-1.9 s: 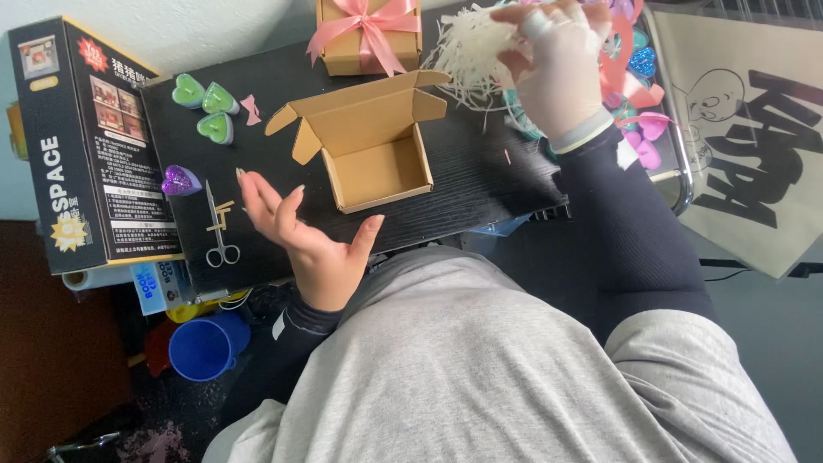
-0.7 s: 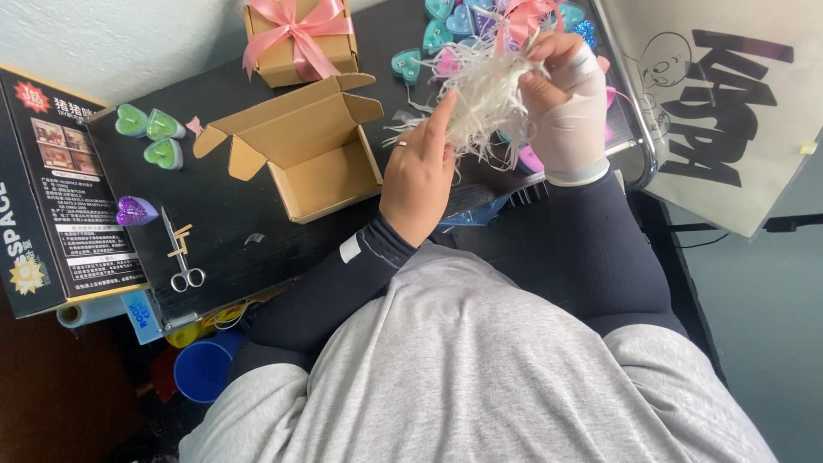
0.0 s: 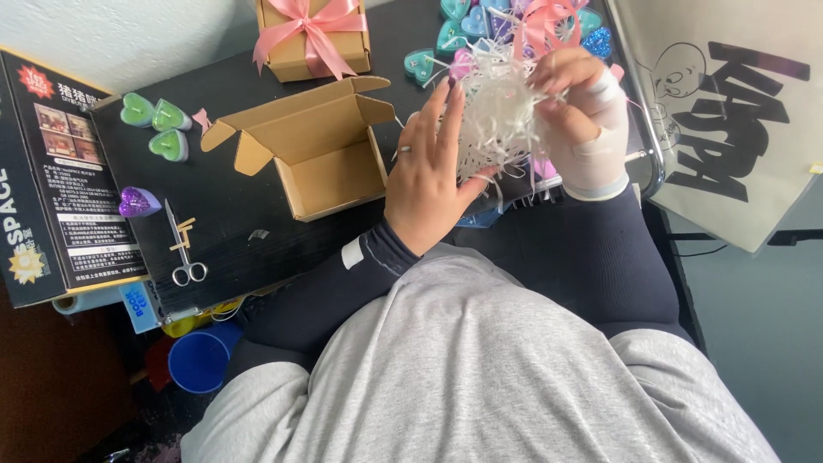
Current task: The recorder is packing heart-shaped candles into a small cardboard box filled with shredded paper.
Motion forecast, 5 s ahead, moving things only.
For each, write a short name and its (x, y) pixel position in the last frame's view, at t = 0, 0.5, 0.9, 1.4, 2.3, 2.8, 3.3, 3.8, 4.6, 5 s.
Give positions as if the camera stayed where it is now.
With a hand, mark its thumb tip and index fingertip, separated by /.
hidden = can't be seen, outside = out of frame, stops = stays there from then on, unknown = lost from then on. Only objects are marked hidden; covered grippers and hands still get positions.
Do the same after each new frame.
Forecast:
bunch of white shredded paper: (495, 109) (510, 102) (546, 81) (495, 109) (513, 97) (554, 75) (610, 155) (558, 82) (619, 72) (646, 99)
loose pile of white shredded paper: hidden hidden hidden hidden hidden (473, 125) (473, 125) (473, 125) (443, 111) (439, 125)
left hand: (485, 170)/(455, 86) (466, 169)/(467, 121) (465, 170)/(466, 131) (497, 168)/(446, 91) (453, 152)/(462, 107) (467, 169)/(446, 87) (472, 145)/(479, 80) (455, 147)/(467, 88) (491, 188)/(490, 155) (477, 193)/(477, 185)
right hand: (551, 107)/(565, 91) (561, 71)/(583, 67) (656, 13)/(687, 15) (552, 86)/(572, 50) (559, 77)/(539, 53) (648, 26)/outside (636, 94)/(626, 56) (592, 52)/(585, 59) (690, 25)/(664, 15) (720, 53)/(703, 31)

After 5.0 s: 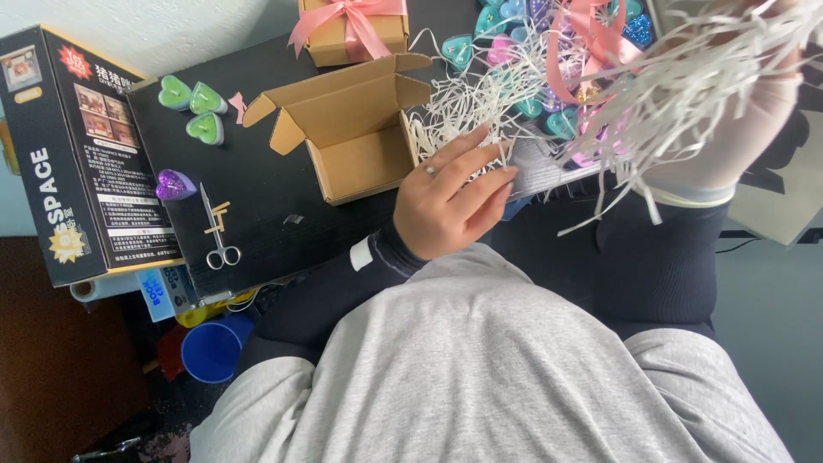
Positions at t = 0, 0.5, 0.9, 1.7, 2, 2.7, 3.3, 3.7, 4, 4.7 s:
open small cardboard box: (352, 136) (352, 136) (352, 136) (352, 136) (352, 136) (342, 101) (327, 117) (351, 126) stops
bunch of white shredded paper: (682, 93) (434, 120) (351, 169) (388, 153) (383, 146) (366, 138) (354, 141) (352, 153) (347, 153) (353, 142)
left hand: (502, 185)/(503, 176) (444, 220)/(398, 130) (400, 190)/(357, 128) (358, 156)/(348, 122) (357, 157)/(361, 110) (348, 165)/(341, 102) (358, 196)/(325, 169) (361, 195)/(335, 173) (335, 172)/(326, 163) (381, 205)/(343, 180)
right hand: (765, 45)/(748, 21) (484, 78)/(480, 51) (381, 203)/(354, 154) (515, 143)/(532, 147) (511, 220)/(578, 175) (547, 202)/(565, 203) (384, 197)/(379, 147) (372, 157)/(362, 143) (400, 163)/(373, 162) (393, 219)/(380, 153)

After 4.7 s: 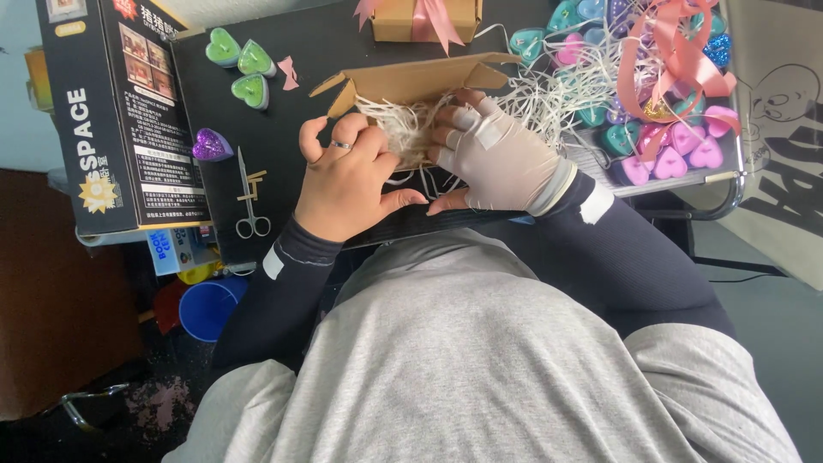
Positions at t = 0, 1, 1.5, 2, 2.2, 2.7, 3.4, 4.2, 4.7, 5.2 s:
open small cardboard box: (411, 113) (412, 111) (413, 112) (414, 114) (415, 114) (414, 116) (415, 122) (398, 131) (395, 126) (422, 158)
bunch of white shredded paper: (405, 129) (416, 123) (411, 130) (412, 137) (413, 137) (414, 138) (422, 135) (406, 149) (404, 147) (428, 162)
loose pile of white shredded paper: (547, 100) (547, 100) (547, 100) (547, 100) (547, 100) (547, 100) (547, 100) (555, 91) (562, 91) (592, 36)
left hand: (427, 199)/(388, 167) (432, 195)/(413, 160) (424, 194)/(395, 167) (426, 195)/(391, 165) (423, 195)/(393, 160) (361, 149)/(334, 129) (423, 178)/(416, 166) (411, 181)/(397, 186) (406, 177)/(395, 181) (422, 199)/(415, 192)
right hand: (436, 214)/(432, 145) (447, 148)/(442, 138) (433, 196)/(430, 150) (437, 195)/(432, 160) (438, 195)/(438, 161) (470, 167)/(504, 141) (471, 129)/(479, 120) (497, 153)/(502, 125) (514, 164)/(514, 135) (607, 39)/(620, 18)

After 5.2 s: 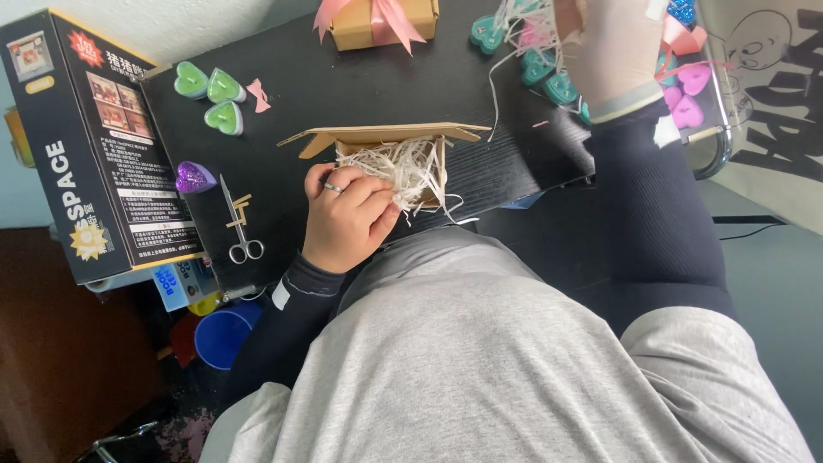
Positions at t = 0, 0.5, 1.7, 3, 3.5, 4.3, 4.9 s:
open small cardboard box: (390, 165) (379, 155) (376, 126) (388, 139) (386, 137) (387, 134) (379, 122)
bunch of white shredded paper: (399, 167) (387, 164) (365, 155) (379, 149) (368, 149) (372, 146) (367, 138)
loose pile of white shredded paper: (538, 23) (509, 77) stops
left hand: (397, 205)/(390, 199) (394, 201)/(389, 182) (395, 214)/(372, 187) (414, 199)/(397, 178) (414, 192)/(399, 180) (415, 192)/(400, 160) (415, 193)/(401, 166)
right hand: (561, 21)/outside (530, 116)/(569, 14) (403, 170)/(396, 157) (426, 176)/(421, 163) (444, 176)/(402, 161) (422, 166)/(430, 151) (426, 203)/(409, 176)

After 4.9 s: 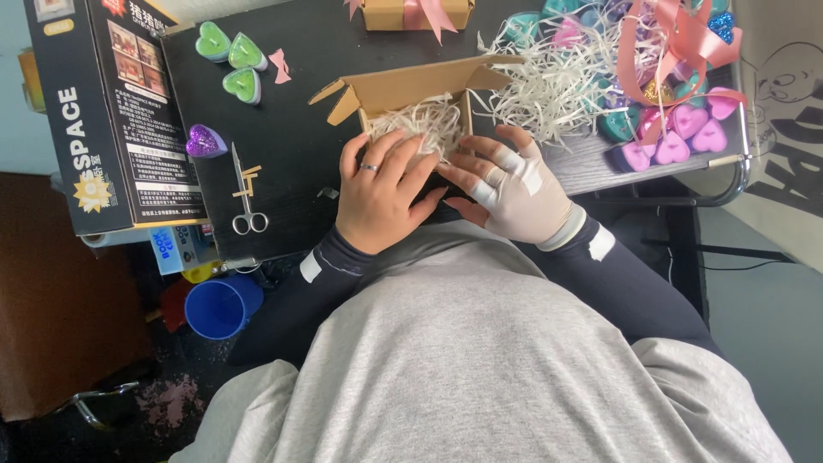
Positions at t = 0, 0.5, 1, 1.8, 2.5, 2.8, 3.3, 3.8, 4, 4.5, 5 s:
open small cardboard box: (414, 112) (415, 117) (413, 108) (422, 103) (413, 125) (391, 138) (419, 129) (410, 142) (416, 143) (417, 136) (418, 126)
bunch of white shredded paper: (418, 126) (404, 133) (408, 132) (405, 135) (405, 135) (405, 135) (405, 135) (405, 135) (411, 145) (395, 149) (392, 150)
left hand: (440, 188)/(431, 159) (411, 189)/(394, 168) (422, 195)/(400, 163) (410, 181)/(397, 149) (407, 184)/(392, 181) (389, 195)/(375, 193) (420, 198)/(403, 182) (419, 204)/(410, 194) (420, 200)/(410, 193) (419, 196)/(410, 188) (413, 199)/(407, 182)
right hand: (451, 199)/(440, 170) (435, 199)/(434, 163) (439, 195)/(449, 158) (447, 193)/(461, 159) (466, 150)/(481, 143) (493, 143)/(491, 129) (527, 144)/(527, 129) (460, 196)/(464, 180) (453, 183)/(458, 172) (430, 184)/(420, 163) (409, 210)/(427, 155)

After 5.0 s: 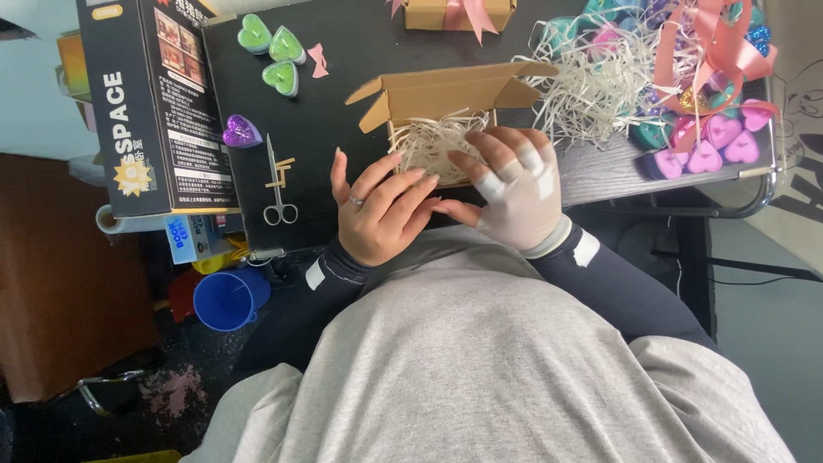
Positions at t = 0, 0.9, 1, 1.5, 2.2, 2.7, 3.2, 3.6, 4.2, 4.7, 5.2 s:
open small cardboard box: (442, 126) (458, 126) (458, 126) (458, 126) (467, 126) (462, 122) (462, 123) (459, 119) (450, 124) stops
green heart-shaped candle: (280, 77) (296, 108) (323, 133) (433, 217) (477, 152) (428, 139) (428, 134) (420, 133) stops
green heart-shaped candle: (287, 46) (287, 46) (287, 46) (287, 46) (287, 46) (287, 46) (287, 46) (287, 46) (287, 46) (302, 56) (322, 106)
left hand: (435, 198)/(430, 181) (315, 118)/(263, 68) (340, 150)/(291, 88) (427, 226)/(419, 152) (421, 186)/(415, 145) (422, 190)/(416, 155) (421, 192)/(415, 162) (420, 189)/(410, 153) (276, 76)/(245, 28) (305, 72)/(299, 16) (333, 118)/(336, 86)
right hand: (432, 209)/(453, 155) (501, 171)/(505, 162) (510, 172)/(510, 169) (434, 252)/(436, 190) (461, 187)/(471, 131) (429, 165)/(435, 115) (436, 153)/(438, 124) (458, 160)/(476, 132) (478, 182)/(474, 146) (500, 189)/(529, 147) (512, 179)/(535, 139)

